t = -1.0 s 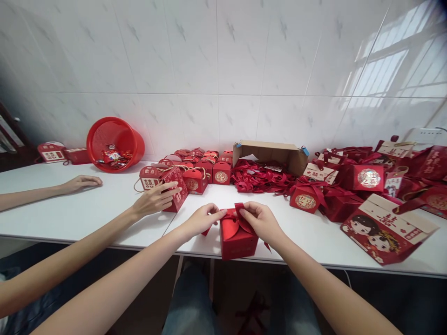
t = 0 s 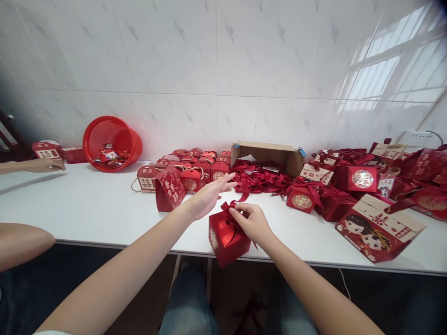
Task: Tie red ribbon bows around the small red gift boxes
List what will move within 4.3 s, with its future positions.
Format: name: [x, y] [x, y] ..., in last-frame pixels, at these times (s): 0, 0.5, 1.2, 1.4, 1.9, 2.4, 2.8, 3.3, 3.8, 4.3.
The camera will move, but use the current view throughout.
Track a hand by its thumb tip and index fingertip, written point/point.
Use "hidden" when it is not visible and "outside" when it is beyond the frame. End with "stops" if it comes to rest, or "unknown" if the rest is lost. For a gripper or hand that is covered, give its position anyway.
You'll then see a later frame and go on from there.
red satin bow ribbon: [230, 209] [230, 212] [231, 216] [232, 215] [233, 217] [236, 221] [233, 224] [227, 226] stops
left hand: [230, 180]/[237, 180] [231, 215]/[226, 214] [226, 212]/[228, 210] [229, 215]/[231, 203] [232, 217]/[233, 218] [231, 218]/[231, 223] [229, 220]/[230, 223] [222, 215]/[224, 218] [226, 223]/[225, 224] [232, 214]/[228, 228]
right hand: [230, 210]/[228, 217] [233, 211]/[232, 207] [235, 214]/[232, 219] [235, 215]/[231, 218] [236, 215]/[232, 217] [246, 217]/[243, 217] [234, 222]/[234, 213] [241, 224]/[224, 229] [240, 226]/[223, 232] [241, 226]/[224, 233]

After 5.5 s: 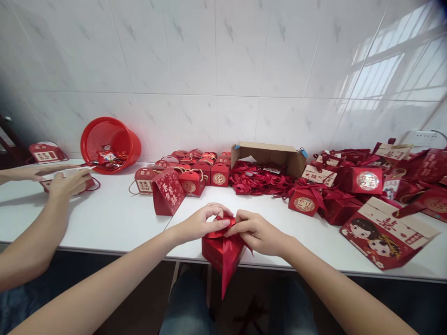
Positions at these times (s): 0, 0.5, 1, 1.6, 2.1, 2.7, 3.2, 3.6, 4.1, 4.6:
small red gift box: [223, 248] [227, 249] [228, 248] [230, 252] [236, 251] [236, 249] [344, 242] [382, 229] stops
red satin bow ribbon: [228, 232] [233, 227] [235, 228] [238, 232] [242, 230] [239, 234] [354, 232] [392, 221] stops
left hand: [231, 222]/[220, 228] [235, 222]/[226, 229] [235, 230]/[225, 231] [237, 232]/[232, 235] [242, 230]/[227, 234] [212, 230]/[212, 218] [218, 235]/[209, 218] [218, 233]/[209, 219] [218, 233]/[209, 218] [170, 189]/[151, 183]
right hand: [241, 231]/[226, 238] [240, 218]/[241, 214] [246, 216]/[252, 211] [249, 217]/[256, 217] [254, 215]/[262, 217] [239, 279]/[268, 231] [329, 248]/[373, 240] [369, 232]/[421, 228] [346, 232]/[397, 225] [290, 237]/[287, 228]

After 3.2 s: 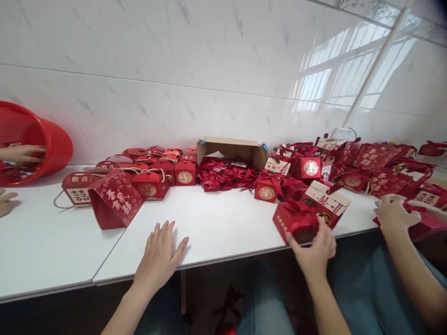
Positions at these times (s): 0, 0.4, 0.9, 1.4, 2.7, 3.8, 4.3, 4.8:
small red gift box: [296, 223] [321, 207] [317, 210] stops
red satin bow ribbon: [302, 213] [327, 200] [328, 198] [328, 198] [328, 198] hidden hidden hidden
red floral-print gift box: [116, 199] [116, 199] [116, 199] [116, 200] [186, 262] hidden hidden [180, 251]
left hand: [185, 241]/[174, 224] [185, 240]/[174, 226] [183, 239]/[174, 225] [118, 199]/[87, 195] [177, 264]/[162, 244] unknown
right hand: [286, 231]/[315, 217] [313, 211]/[343, 202] [298, 214]/[329, 203] [256, 228]/[253, 220] [189, 241]/[189, 248] [200, 193]/[201, 185] [199, 195]/[201, 188] [202, 193]/[202, 195]

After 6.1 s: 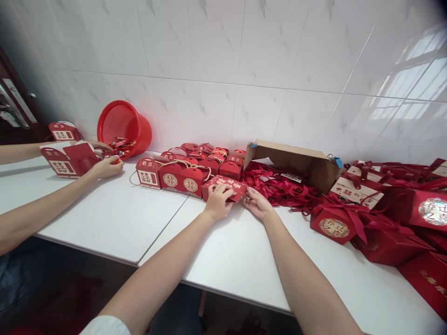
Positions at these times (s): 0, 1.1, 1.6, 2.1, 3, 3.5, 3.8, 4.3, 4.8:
dark red ribbon piece: [247, 195] [236, 194] [235, 194] [230, 189] [228, 188] [230, 187] [230, 188] [232, 187] [240, 186]
left hand: [231, 200]/[235, 196] [234, 190]/[231, 199] [232, 189]/[230, 199] [228, 186]/[227, 194] [225, 187]/[225, 195] [228, 189]/[229, 194] [228, 189]/[229, 194] [229, 191]/[233, 192] [229, 210]/[242, 211]
right hand: [246, 190]/[249, 189] [236, 196]/[238, 192] [234, 196]/[238, 191] [229, 189]/[230, 187] [228, 190]/[224, 188] [232, 190]/[227, 188] [232, 189]/[227, 188] [235, 187]/[230, 187] unknown

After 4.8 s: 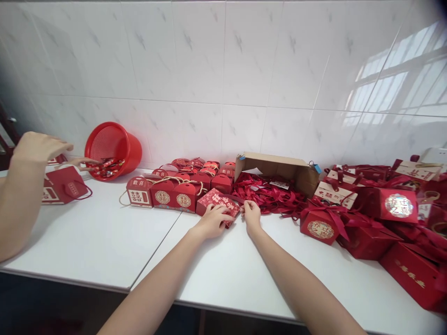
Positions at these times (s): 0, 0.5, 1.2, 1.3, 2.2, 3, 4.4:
red floral-print gift box: [218, 206] [219, 203] [220, 203] [218, 202] [223, 203] [221, 203] [227, 202]
dark red ribbon piece: [233, 198] [240, 197] [241, 200] [242, 197] [240, 210] [238, 210] [245, 211]
left hand: [224, 223]/[236, 223] [227, 213]/[237, 208] [230, 215]/[235, 214] [229, 212]/[233, 211] [232, 214]/[237, 212] [229, 214]/[235, 211] [235, 225]/[233, 228]

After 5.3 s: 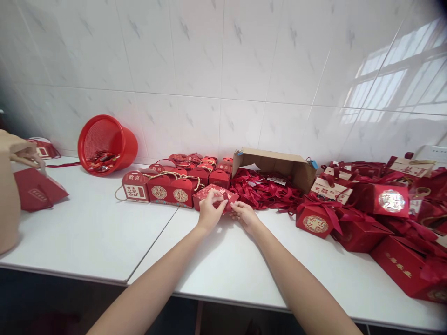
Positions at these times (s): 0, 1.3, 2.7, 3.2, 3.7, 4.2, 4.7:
left hand: [226, 201]/[225, 197] [230, 208]/[232, 204] [229, 207]/[229, 206] [230, 208]/[229, 207] [230, 210]/[229, 208] [232, 210]/[231, 208] [233, 211]/[231, 212]

